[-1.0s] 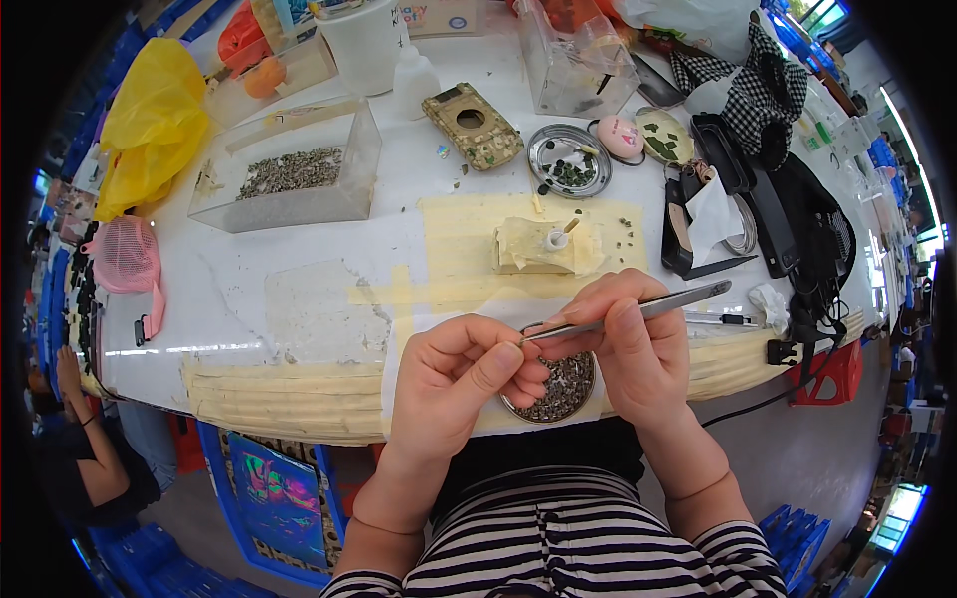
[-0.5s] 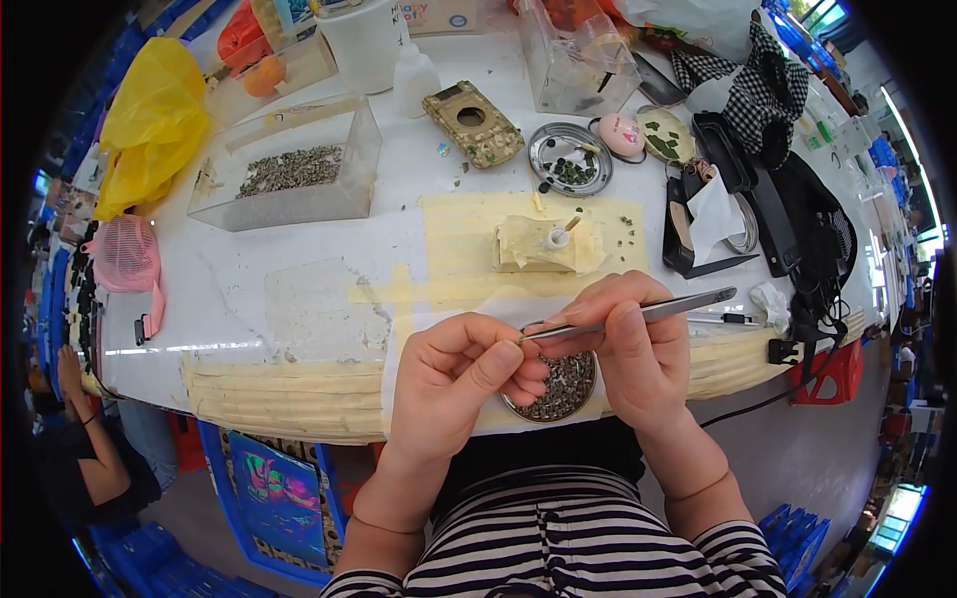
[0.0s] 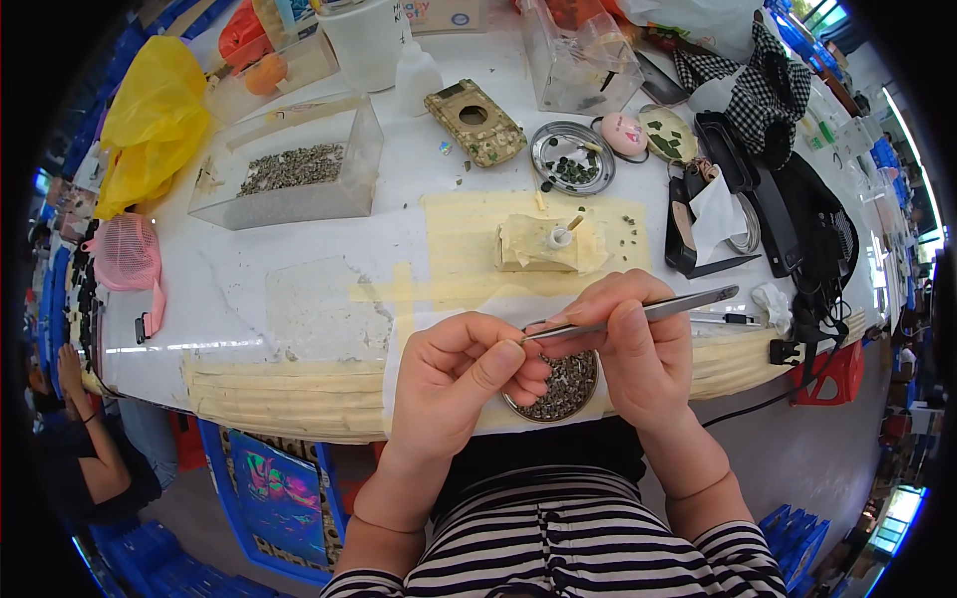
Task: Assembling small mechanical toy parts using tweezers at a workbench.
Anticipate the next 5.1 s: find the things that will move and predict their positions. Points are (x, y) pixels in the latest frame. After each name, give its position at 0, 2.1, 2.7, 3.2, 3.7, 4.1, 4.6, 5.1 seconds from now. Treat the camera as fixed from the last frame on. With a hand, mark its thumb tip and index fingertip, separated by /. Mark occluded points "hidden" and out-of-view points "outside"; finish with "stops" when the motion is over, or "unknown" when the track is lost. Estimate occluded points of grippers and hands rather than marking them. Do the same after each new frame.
metal tweezers: hidden (639, 311) (638, 311) (638, 311) (660, 308) (629, 334) (619, 343) (616, 348)

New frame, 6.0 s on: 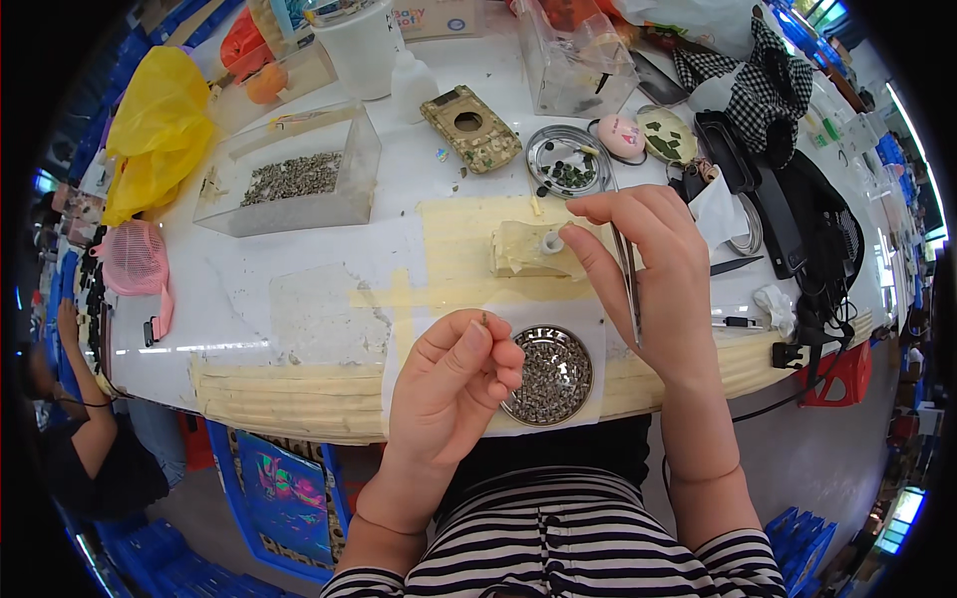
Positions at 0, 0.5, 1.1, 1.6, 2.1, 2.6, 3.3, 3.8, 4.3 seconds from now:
metal tweezers: (627, 262) (599, 253) (670, 319) (647, 330) (639, 330) (640, 329) (655, 264) (661, 285) (723, 321)
thin wooden-handled glue applicator: (555, 225) (548, 221) (602, 309) (577, 324) (567, 324) (563, 322) (588, 228) (566, 243) (566, 243)
tiny olive toy part with pin: (483, 315) (491, 319) (496, 325) (504, 330) (503, 329) (502, 328) (485, 356) (454, 345) (476, 345)
left hand: (455, 323)/(491, 320) (465, 328)/(497, 324) (472, 335)/(504, 331) (483, 341)/(509, 331) (483, 342)/(511, 333) (481, 341)/(503, 330) (473, 362)/(473, 345) (444, 355)/(442, 342) (467, 358)/(468, 346)
right hand: (577, 234)/(590, 213) (554, 232)/(570, 215) (576, 312)/(597, 277) (572, 327)/(581, 305) (560, 326)/(571, 305) (562, 326)/(570, 303) (598, 232)/(611, 224) (598, 256)/(613, 217) (679, 294)/(687, 268)

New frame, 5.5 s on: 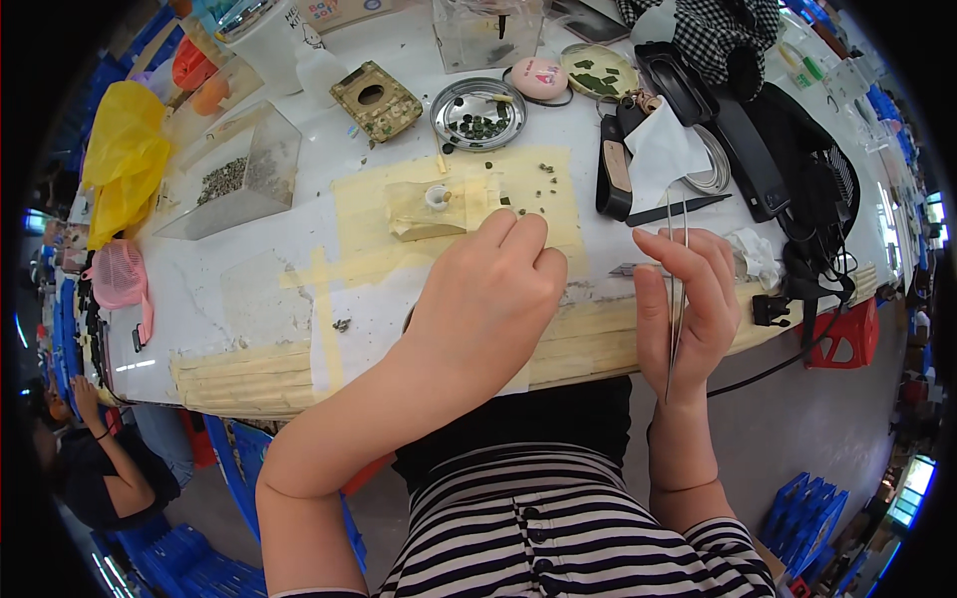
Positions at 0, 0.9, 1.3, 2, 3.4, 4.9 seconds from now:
metal tweezers: (677, 299) (607, 299) (594, 267) stops
black and silver craft knife: (628, 271) (642, 275) (646, 277) (542, 341) (540, 348) (516, 345)
tiny olive toy part with pin: hidden (425, 310) (405, 302) (418, 314) (408, 329) (402, 332)
left hand: (534, 284)/(537, 273) (403, 320)/(438, 317) (392, 311)/(424, 308) (393, 322)/(431, 313) (399, 338)/(414, 319) (402, 339)/(411, 321)
right hand: (633, 263)/(644, 236) (633, 284)/(620, 246) (672, 286)/(678, 268) (570, 361)/(514, 323) (560, 377)/(497, 315) (548, 374)/(484, 311)

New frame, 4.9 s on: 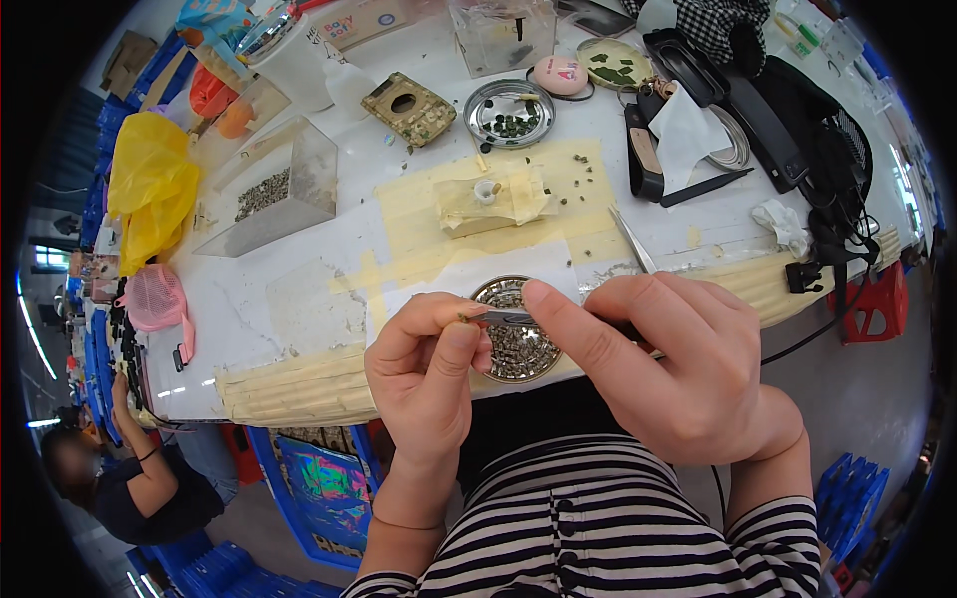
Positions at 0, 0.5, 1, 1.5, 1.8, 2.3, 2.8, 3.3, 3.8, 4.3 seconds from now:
black and silver craft knife: (576, 320) (560, 322) (556, 321) (579, 308) (623, 272) (708, 236) (696, 239) stops
tiny olive toy part with pin: (464, 318) (465, 324) (450, 318) (494, 306) (513, 307) (567, 252) stops
tiny olive toy part: hidden hidden hidden hidden hidden hidden hidden (392, 324) (428, 335) (470, 347)
left hand: (463, 327)/(469, 309) (462, 330)/(470, 312) (448, 330)/(464, 317) (488, 314)/(478, 299) (507, 313)/(499, 295) (548, 279)/(551, 270) (560, 268)/(560, 256) (372, 306)/(359, 286) (407, 328)/(397, 320) (474, 354)/(451, 332)
right hand: (606, 349)/(544, 288) (598, 336)/(547, 291) (598, 331)/(559, 293) (600, 315)/(597, 284) (643, 279)/(645, 258) (711, 240)/(710, 225) (701, 245)/(701, 228) (712, 237)/(710, 216) (652, 268)/(648, 247) (487, 359)/(483, 342)

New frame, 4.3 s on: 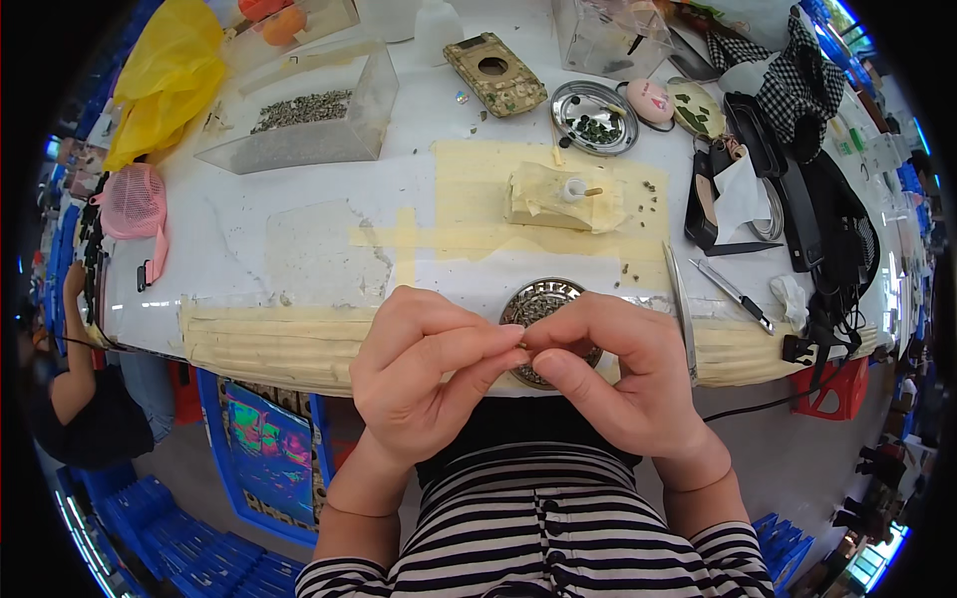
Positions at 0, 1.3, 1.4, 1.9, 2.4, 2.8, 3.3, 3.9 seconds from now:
tiny olive toy part: (523, 345) (537, 345) (537, 342) (543, 327) (560, 341) (561, 349) (547, 358) (571, 376)
left hand: (516, 351)/(508, 325) (527, 353)/(528, 330) (526, 348)/(529, 327) (522, 339)/(527, 317) (545, 353)/(544, 329) (546, 357)/(549, 336) (536, 366)/(542, 341) (545, 391)/(567, 366)
right hand: (536, 362)/(534, 343) (548, 342)/(537, 342) (549, 341)/(540, 340) (554, 334)/(557, 325) (575, 326)/(559, 339) (576, 333)/(554, 346) (629, 319)/(598, 314) (575, 379)/(569, 369)

